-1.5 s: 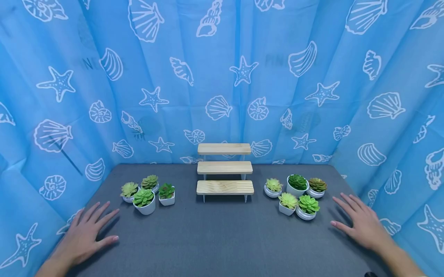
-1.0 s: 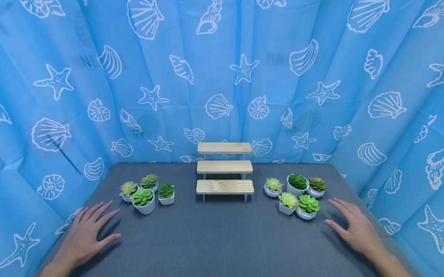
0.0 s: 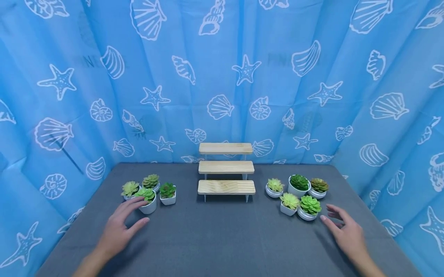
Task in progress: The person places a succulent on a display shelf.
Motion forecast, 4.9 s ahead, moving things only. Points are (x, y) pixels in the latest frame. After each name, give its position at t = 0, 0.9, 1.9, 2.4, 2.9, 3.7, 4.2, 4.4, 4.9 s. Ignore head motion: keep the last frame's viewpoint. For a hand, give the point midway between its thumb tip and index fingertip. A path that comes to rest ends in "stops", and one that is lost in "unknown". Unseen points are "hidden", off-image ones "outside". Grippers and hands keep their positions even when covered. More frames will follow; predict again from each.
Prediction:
bright green succulent in round white pot: (309, 208) (309, 208) (309, 208) (312, 209) (317, 204) (299, 191) (279, 186) (275, 177) (267, 155)
left hand: (152, 210) (179, 196) (200, 190) (203, 188) (204, 185) stops
right hand: (327, 210) (316, 206) (314, 208) (317, 208) (322, 205) (302, 193) (284, 185) (279, 176) (270, 154)

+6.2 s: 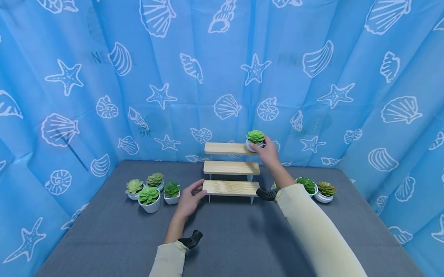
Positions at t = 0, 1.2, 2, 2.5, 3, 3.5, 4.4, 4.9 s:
right hand: (260, 139) (265, 144) (274, 168) (277, 191) (287, 208) (302, 209) (300, 202) (299, 203)

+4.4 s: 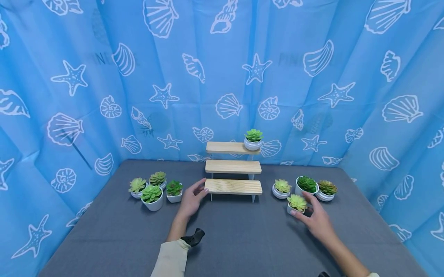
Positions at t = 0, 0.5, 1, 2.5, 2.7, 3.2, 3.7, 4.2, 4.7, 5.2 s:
pale green succulent in square white pot: (296, 205) (297, 204) (296, 204) (275, 193) (271, 188) (264, 169) (261, 163) (255, 162) (249, 161) (240, 159)
right hand: (301, 200) (300, 202) (302, 203) (282, 192) (278, 186) (271, 167) (268, 161) (263, 160) (256, 161) (247, 159)

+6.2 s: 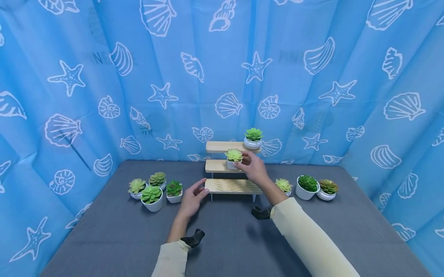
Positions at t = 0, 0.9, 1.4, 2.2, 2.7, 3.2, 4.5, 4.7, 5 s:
right hand: (241, 158) (252, 162) (257, 175) (275, 193) (287, 195) (296, 193) (287, 186) stops

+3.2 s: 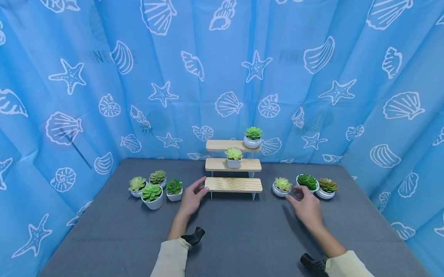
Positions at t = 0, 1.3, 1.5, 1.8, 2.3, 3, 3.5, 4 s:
pale green succulent in round white pot: (282, 187) (281, 186) (281, 186) (281, 186) (278, 182) (276, 174) (273, 167) (264, 162)
right hand: (295, 192) (286, 185) (286, 186) (286, 186) (284, 182) (282, 172) (280, 165) (269, 161)

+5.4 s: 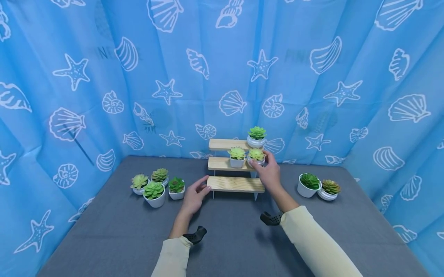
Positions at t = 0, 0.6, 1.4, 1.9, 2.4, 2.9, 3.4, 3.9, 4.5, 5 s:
right hand: (261, 155) (265, 160) (269, 179) (282, 188) (302, 194) (320, 192) (321, 187) (317, 183) (313, 178) (309, 180)

